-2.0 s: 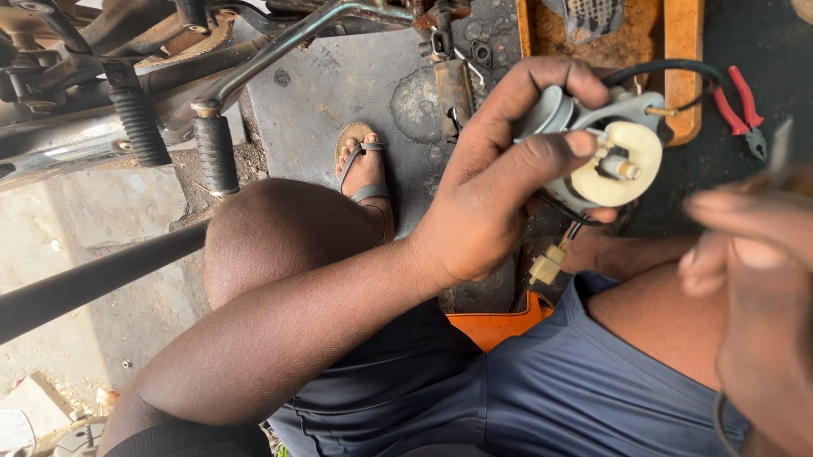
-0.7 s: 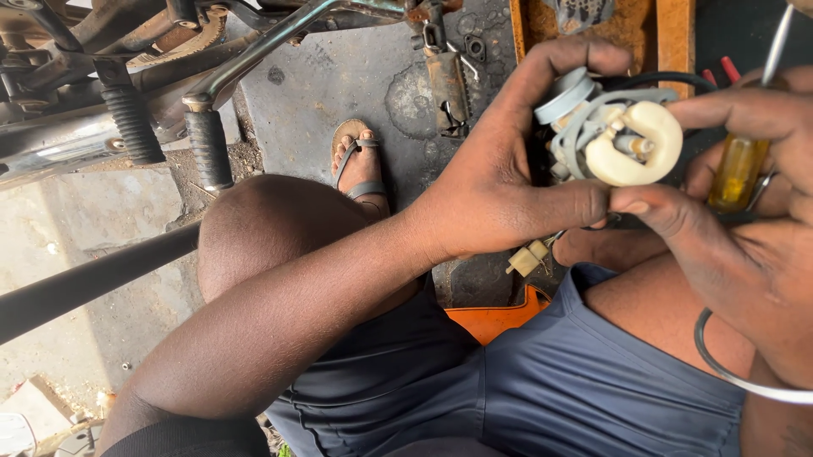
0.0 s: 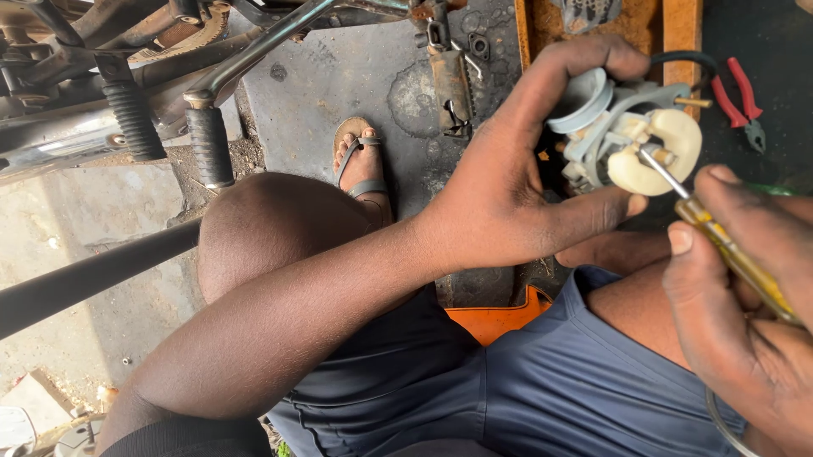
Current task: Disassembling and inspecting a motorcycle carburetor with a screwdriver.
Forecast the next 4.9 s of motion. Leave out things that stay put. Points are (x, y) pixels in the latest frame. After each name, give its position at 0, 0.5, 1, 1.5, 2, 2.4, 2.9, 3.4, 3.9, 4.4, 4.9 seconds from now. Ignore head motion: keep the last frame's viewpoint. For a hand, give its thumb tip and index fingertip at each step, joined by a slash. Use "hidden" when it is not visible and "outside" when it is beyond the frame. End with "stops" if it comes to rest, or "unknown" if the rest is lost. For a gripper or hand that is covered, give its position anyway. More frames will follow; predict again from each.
grey carburetor with cream float: (622, 133) (622, 133) (619, 133) (621, 141) (624, 145) (622, 152) (617, 160) (620, 183) stops
yellow-handled screwdriver: (711, 226) (702, 220) (700, 219) (701, 207) (702, 210) (699, 210) (700, 219) (692, 224) stops
left hand: (633, 206)/(610, 73) (632, 204)/(610, 75) (627, 202)/(610, 79) (619, 205)/(622, 87) (619, 208)/(628, 91) (613, 220)/(629, 95) (601, 221)/(621, 109) (578, 248)/(647, 126) stops
right hand: (690, 243)/(710, 198) (682, 236)/(699, 182) (671, 232)/(673, 204) (706, 241)/(711, 192) (695, 247)/(693, 213) (704, 246)/(698, 203) (705, 258)/(712, 225) (705, 261)/(708, 232) (714, 268)/(722, 233) stops

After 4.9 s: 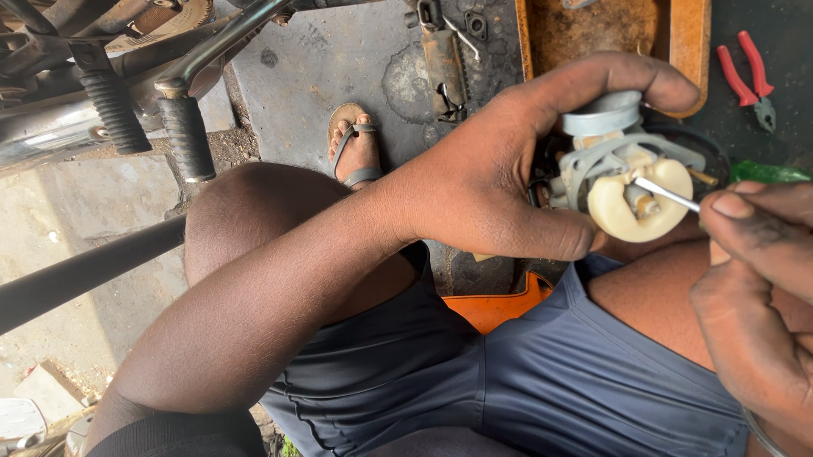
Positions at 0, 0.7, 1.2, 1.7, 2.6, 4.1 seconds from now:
grey carburetor with cream float: (622, 170) (625, 167) (626, 155) (623, 155) (622, 149) (628, 155)
yellow-handled screwdriver: (703, 211) (707, 220) (730, 229) (714, 223) (742, 226) (734, 232)
left hand: (582, 235)/(655, 103) (585, 233)/(650, 103) (601, 229)/(644, 95) (585, 224)/(634, 100) (580, 225)/(624, 102) (427, 293)/(430, 236)
right hand: (723, 259)/(731, 219) (718, 269)/(736, 229) (713, 266)/(740, 231) (720, 267)/(739, 220) (736, 263)/(763, 225) (709, 250)/(737, 211)

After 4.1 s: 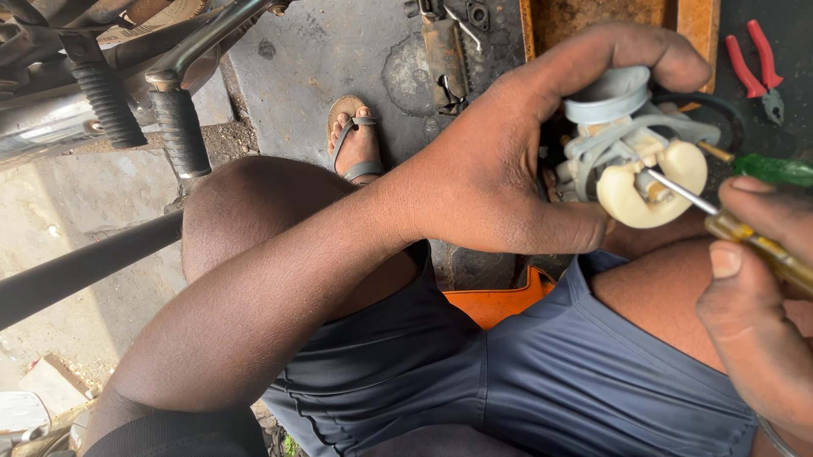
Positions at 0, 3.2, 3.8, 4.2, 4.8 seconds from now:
grey carburetor with cream float: (629, 150) (642, 166) (614, 182) (607, 180) (599, 169)
yellow-handled screwdriver: (737, 228) hidden (785, 138) (806, 172) (806, 129)
left hand: (425, 291)/(427, 235) (620, 222)/(667, 94) (632, 166)/(657, 127) (605, 105)/(652, 113) (577, 87)/(637, 102)
right hand: (711, 248)/(740, 207) (794, 202)/(756, 187) (736, 207)/(723, 178) (702, 212)/(751, 146) (662, 191)/(728, 107)

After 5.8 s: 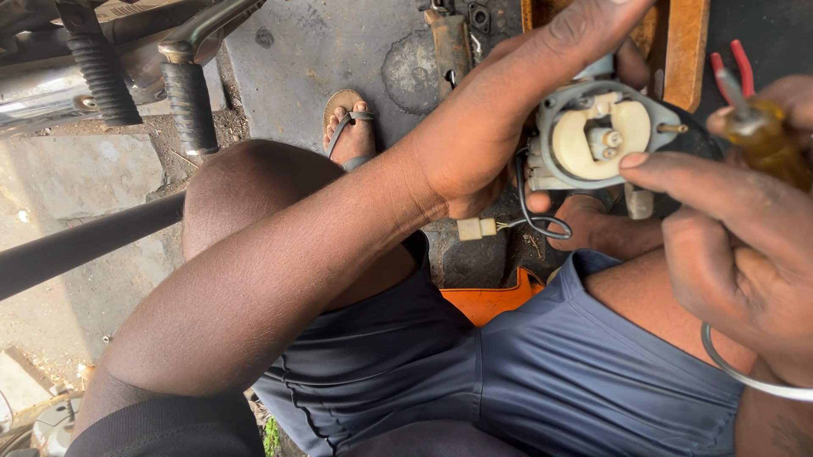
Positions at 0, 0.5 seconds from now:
left hand: (591, 9)/(644, 94) (579, 31)/(639, 88)
right hand: (719, 189)/(651, 154) (718, 203)/(665, 167)

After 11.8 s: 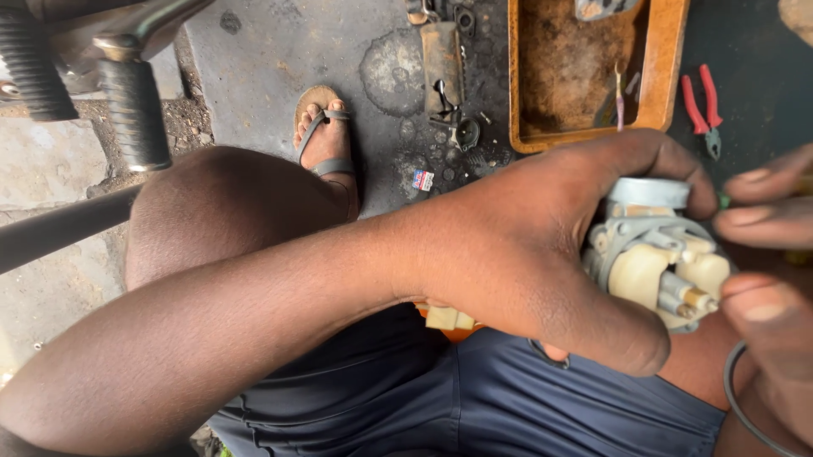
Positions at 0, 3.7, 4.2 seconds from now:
left hand: (651, 360)/(721, 213) (664, 381)/(691, 234) (658, 360)/(694, 222)

